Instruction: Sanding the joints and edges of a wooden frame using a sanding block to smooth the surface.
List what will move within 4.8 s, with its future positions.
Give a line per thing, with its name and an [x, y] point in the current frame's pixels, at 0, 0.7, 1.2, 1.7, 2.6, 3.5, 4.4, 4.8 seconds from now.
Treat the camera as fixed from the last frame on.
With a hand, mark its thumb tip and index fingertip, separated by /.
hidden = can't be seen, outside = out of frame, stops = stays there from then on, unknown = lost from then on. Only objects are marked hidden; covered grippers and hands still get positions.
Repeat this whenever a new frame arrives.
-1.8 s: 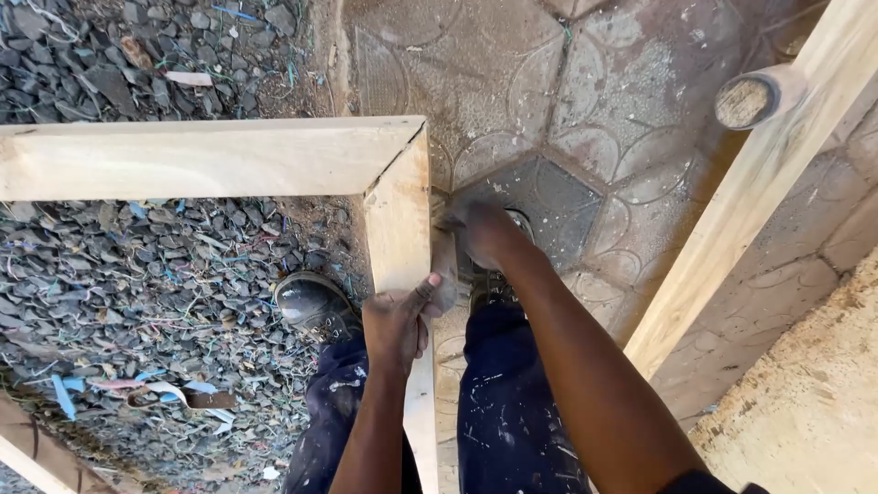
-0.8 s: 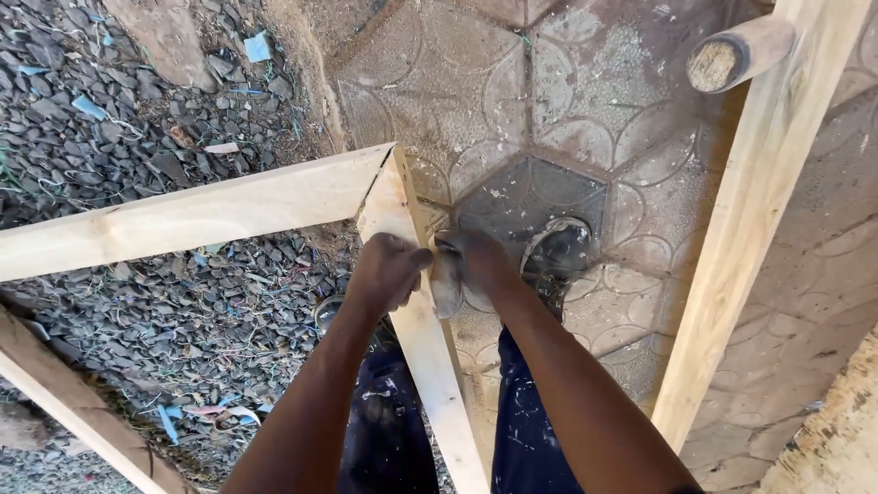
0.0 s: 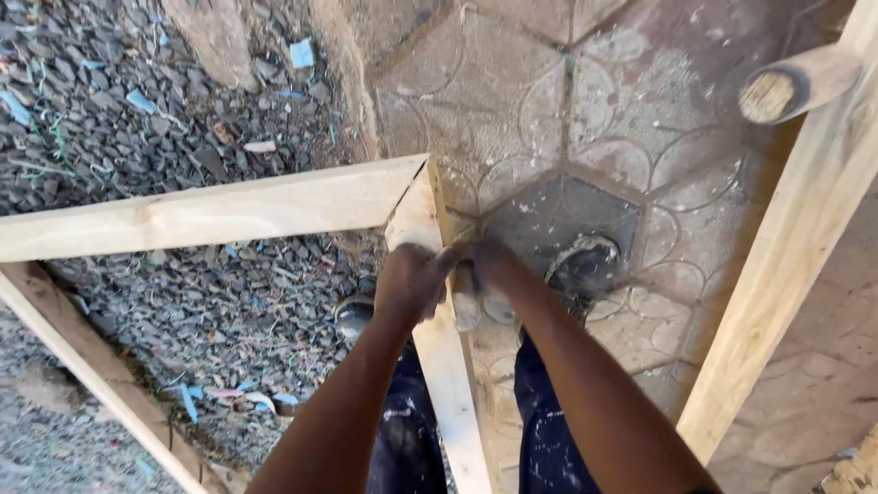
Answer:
dark sanding block: [465, 272] [481, 298] [477, 281] [490, 284] [494, 270] [486, 300] [473, 272] [471, 274]
mitred wooden frame with peg: [309, 203] [315, 205] [321, 209] [331, 207] [317, 202] [313, 203] [311, 201] [320, 198]
left hand: [449, 253]/[442, 295] [448, 258]/[443, 296] [449, 260]/[447, 298] [450, 265]/[447, 304] [470, 320]/[436, 332] [466, 319]/[436, 331] stops
right hand: [455, 250]/[458, 256] [495, 329]/[475, 289] [487, 296]/[475, 257] [488, 290]/[487, 277] [493, 279]/[490, 253] [513, 322]/[484, 277] [485, 281]/[467, 255] [479, 277]/[467, 248]

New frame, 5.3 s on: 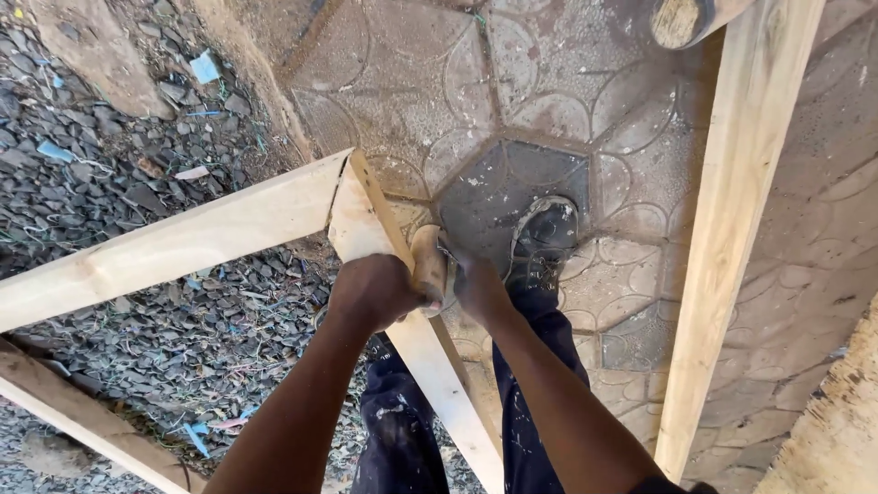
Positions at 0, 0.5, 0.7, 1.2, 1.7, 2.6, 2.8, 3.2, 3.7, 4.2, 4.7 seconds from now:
dark sanding block: [447, 261] [440, 278] [439, 271] [440, 260] [459, 287] [456, 293] [449, 286] [453, 282] [457, 287] [453, 278] [461, 273]
mitred wooden frame with peg: [263, 214] [262, 218] [262, 212] [262, 215] [271, 216] [284, 221] [282, 222] [282, 219] [286, 217] [276, 218] [285, 210]
left hand: [433, 296]/[404, 313] [438, 301]/[403, 317] [436, 300]/[404, 316] [429, 303]/[404, 321] [447, 301]/[404, 320] [445, 302]/[407, 323] [450, 300]/[406, 320] [449, 304]/[402, 325] [444, 305]/[406, 325] [445, 301]/[408, 322] [456, 299]/[412, 321]
right hand: [460, 270]/[440, 237] [451, 288]/[429, 251] [445, 261]/[436, 236] [446, 285]/[428, 257] [462, 292]/[450, 264] [460, 268]/[455, 265] [455, 256]/[452, 254] [459, 257]/[458, 255] [463, 280]/[452, 265] [459, 281]/[448, 274] [461, 251]/[455, 243]

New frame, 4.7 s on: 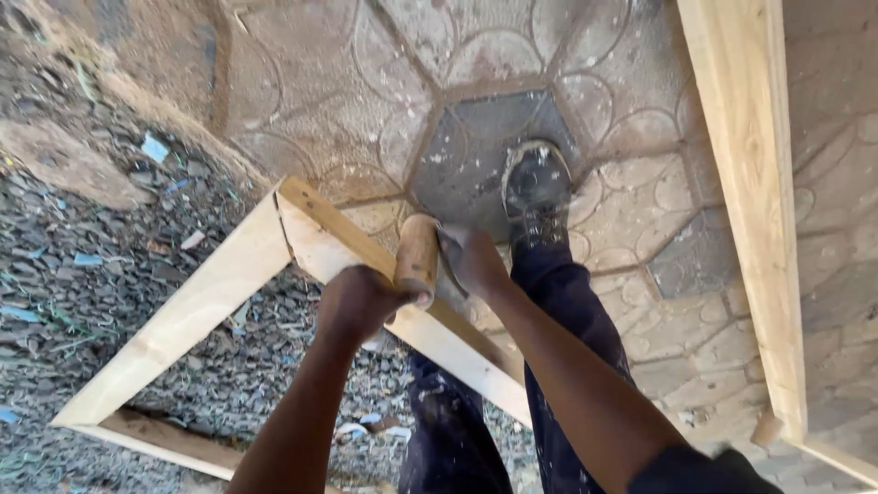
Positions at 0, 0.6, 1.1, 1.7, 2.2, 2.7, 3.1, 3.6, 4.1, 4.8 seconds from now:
dark sanding block: [450, 259] [457, 275] [440, 268] [429, 275] [414, 272] [401, 271] [426, 265] [428, 244] [452, 256] [431, 246]
left hand: [429, 293]/[395, 326] [427, 292]/[393, 322] [414, 298]/[391, 326] [418, 296]/[386, 324] [409, 299]/[387, 321] [396, 300]/[388, 319] [400, 300]/[390, 312] [405, 296]/[392, 303] stops
right hand: [441, 238]/[437, 231] [454, 252]/[453, 244] [447, 299]/[435, 245] [434, 287]/[408, 251] [431, 271]/[413, 254] [422, 286]/[398, 263] [430, 244]/[404, 225] [421, 249]/[416, 229] [440, 248]/[449, 245] [420, 251]/[414, 222]

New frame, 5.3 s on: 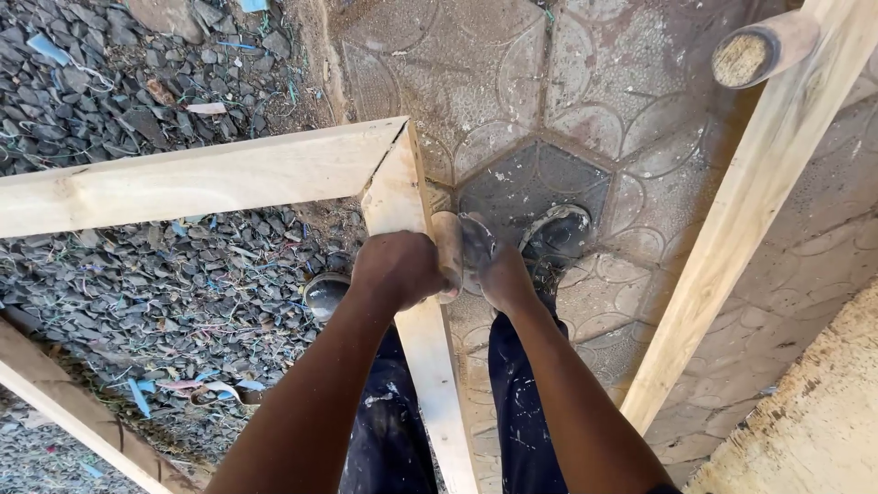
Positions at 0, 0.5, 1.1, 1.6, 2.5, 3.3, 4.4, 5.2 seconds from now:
dark sanding block: [475, 247] [484, 241] [495, 243] [471, 249] [469, 260] [476, 267] [473, 250] [450, 245]
right hand: [462, 236]/[472, 233] [496, 239]/[494, 211] [497, 245]/[503, 207] [458, 259]/[467, 238] [472, 266]/[459, 241] [482, 276]/[463, 236] [469, 263]/[467, 264] [448, 257]/[430, 233]

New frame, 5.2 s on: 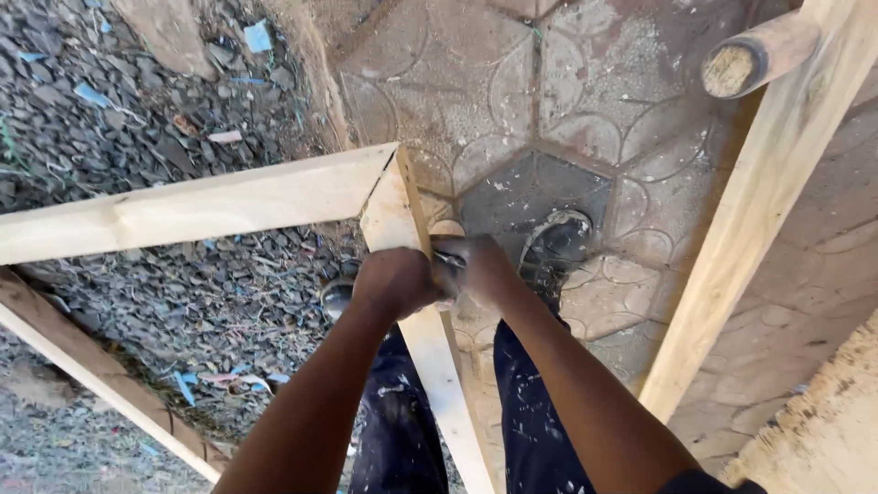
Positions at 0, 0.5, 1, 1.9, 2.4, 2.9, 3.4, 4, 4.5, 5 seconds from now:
dark sanding block: [447, 258] [447, 266] [446, 248] [461, 272] [432, 242] [416, 244] [421, 182] [422, 233] [402, 164] [443, 229]
mitred wooden frame with peg: [288, 193] [289, 193] [288, 193] [270, 203] [255, 203] [242, 208] [250, 220] stops
left hand: [445, 297]/[425, 301] [443, 292]/[427, 292] [441, 292]/[424, 289] [437, 297]/[427, 294] [383, 222]/[374, 221] [383, 218]/[352, 169] [402, 230]/[362, 184] [403, 228]/[359, 180] [398, 226]/[362, 184] [397, 231]/[356, 178]
right hand: [445, 270]/[428, 247] [462, 279]/[445, 267] [438, 252]/[432, 242] [461, 297]/[459, 262] [413, 260]/[426, 245] [384, 264]/[421, 214] [401, 172]/[434, 166] [421, 274]/[423, 201] [427, 203]/[398, 142] [432, 247]/[443, 230]

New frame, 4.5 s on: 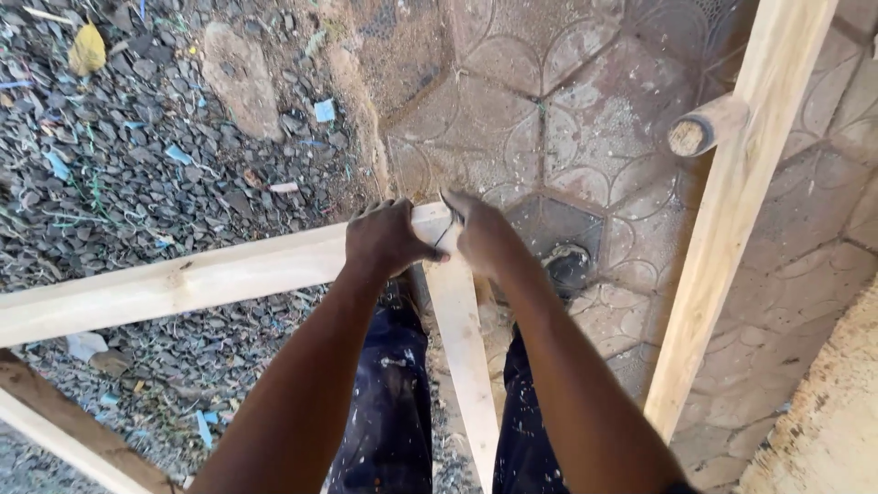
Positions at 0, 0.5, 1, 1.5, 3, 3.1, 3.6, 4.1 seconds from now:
dark sanding block: [451, 210] [471, 263] [488, 258] [480, 228] [505, 275] [501, 264] [485, 274] [487, 258]
mitred wooden frame with peg: [320, 257] [321, 257] [329, 263] [328, 275] [322, 272] [319, 266] [326, 278] [326, 284]
left hand: [445, 259]/[412, 226] [446, 262]/[407, 222] [451, 264]/[417, 223] [448, 269]/[419, 224] [455, 266]/[446, 263] [447, 260]/[444, 255] [462, 274]/[446, 266] [478, 287]/[447, 273]
right hand: [472, 240]/[447, 193] [463, 278]/[471, 264] [488, 259]/[489, 259] [460, 210]/[454, 208] [505, 289]/[508, 268] [504, 276]/[507, 274] [475, 262]/[484, 248] [473, 248]/[486, 230]

